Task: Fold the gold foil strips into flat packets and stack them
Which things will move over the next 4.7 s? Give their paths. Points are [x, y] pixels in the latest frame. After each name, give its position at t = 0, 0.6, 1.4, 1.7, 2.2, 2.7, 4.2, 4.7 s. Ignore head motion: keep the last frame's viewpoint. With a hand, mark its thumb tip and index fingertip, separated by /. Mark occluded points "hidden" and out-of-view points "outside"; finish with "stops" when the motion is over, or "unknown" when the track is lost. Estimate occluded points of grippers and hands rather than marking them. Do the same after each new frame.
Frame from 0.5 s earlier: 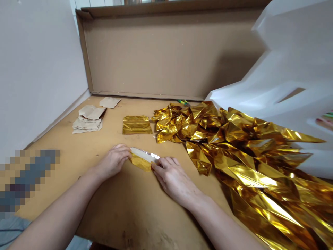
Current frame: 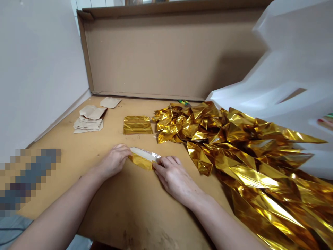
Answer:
left hand: [127, 154]/[134, 157] [135, 159]/[142, 156] [136, 166]/[136, 170] [148, 190]/[150, 172] [152, 199]/[152, 173] [152, 199]/[153, 173] [132, 157]/[139, 157] [130, 157]/[135, 151]
right hand: [156, 166]/[154, 170] [156, 167]/[154, 171] [154, 171]/[153, 171] [155, 174]/[153, 171] [161, 173]/[150, 168] [166, 171]/[157, 167] [153, 164]/[150, 169] [156, 163]/[154, 152]

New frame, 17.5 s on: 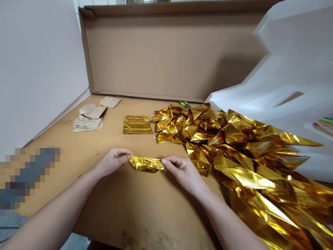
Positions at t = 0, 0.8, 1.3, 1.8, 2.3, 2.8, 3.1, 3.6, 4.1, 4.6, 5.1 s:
left hand: [131, 157]/[134, 158] [133, 163]/[138, 159] [135, 157]/[135, 159] [135, 159]/[133, 158] [135, 159]/[134, 157] [136, 159]/[134, 157] [138, 161]/[135, 158] [135, 159]/[133, 157] [137, 161]/[135, 158] [137, 162]/[137, 158] [138, 165]/[138, 157]
right hand: [160, 158]/[161, 168] [157, 160]/[156, 161] [157, 158]/[155, 162] [155, 166]/[151, 159] [157, 161]/[151, 160] [158, 160]/[154, 163] [157, 158]/[156, 166] [159, 170]/[153, 161] [157, 160]/[155, 156] [161, 159]/[156, 160] [163, 158]/[157, 161]

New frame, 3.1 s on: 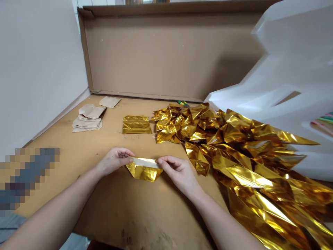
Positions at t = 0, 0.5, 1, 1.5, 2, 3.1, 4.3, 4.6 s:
left hand: [137, 161]/[134, 158] [135, 159]/[132, 157] [137, 161]/[134, 158] [137, 162]/[136, 158] [137, 164]/[137, 157] [129, 161]/[133, 166] [130, 165]/[131, 165] [131, 165]/[134, 165]
right hand: [157, 158]/[155, 166] [158, 170]/[152, 161] [157, 160]/[154, 156] [160, 159]/[155, 160] [162, 158]/[156, 160] [155, 165]/[150, 167] [154, 165]/[155, 168] [156, 168]/[156, 169]

